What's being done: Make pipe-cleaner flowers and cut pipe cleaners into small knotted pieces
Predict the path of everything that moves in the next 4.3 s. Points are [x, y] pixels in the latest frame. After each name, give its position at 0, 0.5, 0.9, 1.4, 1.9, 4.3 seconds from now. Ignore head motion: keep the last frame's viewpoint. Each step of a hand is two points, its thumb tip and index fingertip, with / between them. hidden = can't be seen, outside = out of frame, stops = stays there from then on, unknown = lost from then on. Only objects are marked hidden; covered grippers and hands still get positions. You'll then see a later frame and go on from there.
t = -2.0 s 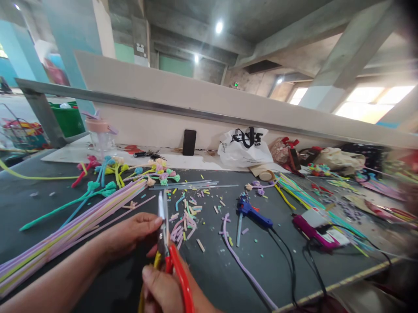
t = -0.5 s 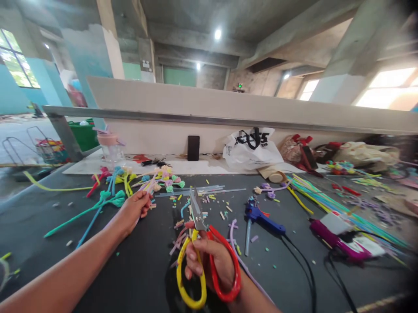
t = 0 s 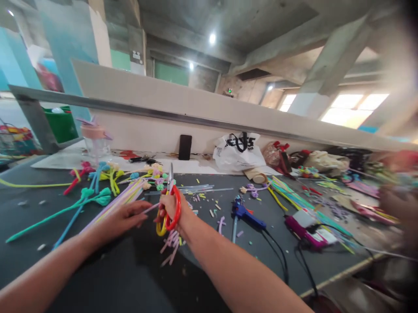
red and yellow scissors: [170, 193] [189, 201] [193, 205] [188, 203] [220, 199] [197, 200]
pale pink pipe cleaner: [147, 210] [144, 243] [154, 245] [119, 240] [93, 208] [128, 206]
right hand: [159, 194]/[165, 187] [182, 204]/[179, 196] [184, 206]/[181, 201] [180, 204]/[177, 201] [206, 195]/[209, 189] [189, 206]/[186, 199]

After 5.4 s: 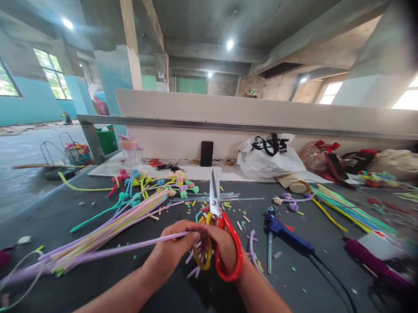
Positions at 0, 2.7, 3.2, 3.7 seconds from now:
red and yellow scissors: [217, 219] hidden [218, 258] [222, 262]
purple pipe cleaner: [114, 250] [113, 253] [131, 220] [123, 218]
left hand: [199, 233]/[202, 228] [188, 225]/[183, 238] [181, 217]/[182, 218] [179, 214]/[179, 215]

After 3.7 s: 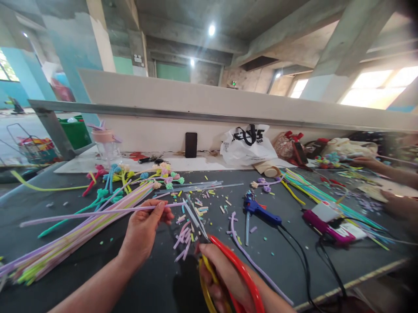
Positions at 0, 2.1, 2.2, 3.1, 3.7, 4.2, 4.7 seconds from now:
red and yellow scissors: [208, 241] hidden [196, 246] [195, 243] stops
purple pipe cleaner: [104, 213] [115, 214] [115, 216] [116, 216] [118, 215] [130, 210] [129, 212]
left hand: [166, 204]/[166, 205] [171, 210]/[170, 209] [173, 211]/[172, 210] stops

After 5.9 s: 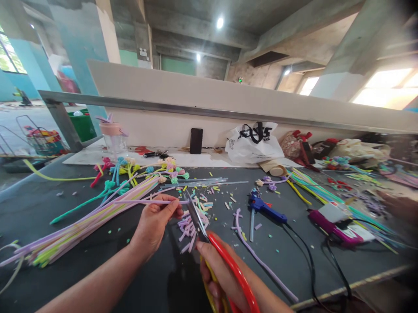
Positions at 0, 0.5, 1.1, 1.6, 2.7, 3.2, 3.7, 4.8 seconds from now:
purple pipe cleaner: [145, 202] [148, 202] [150, 205] [150, 204] [155, 206] [157, 206] [159, 201] [160, 204]
right hand: [201, 241]/[201, 254] [197, 240]/[199, 253] [196, 239]/[194, 246] [199, 244]/[197, 253] stops

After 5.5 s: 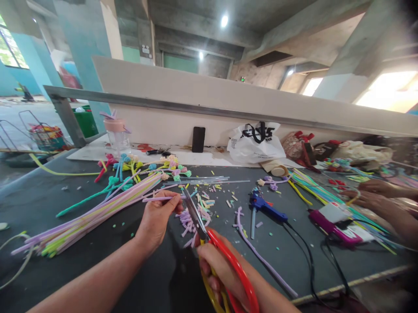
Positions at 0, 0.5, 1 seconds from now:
purple pipe cleaner: [165, 198] [172, 197] [174, 198]

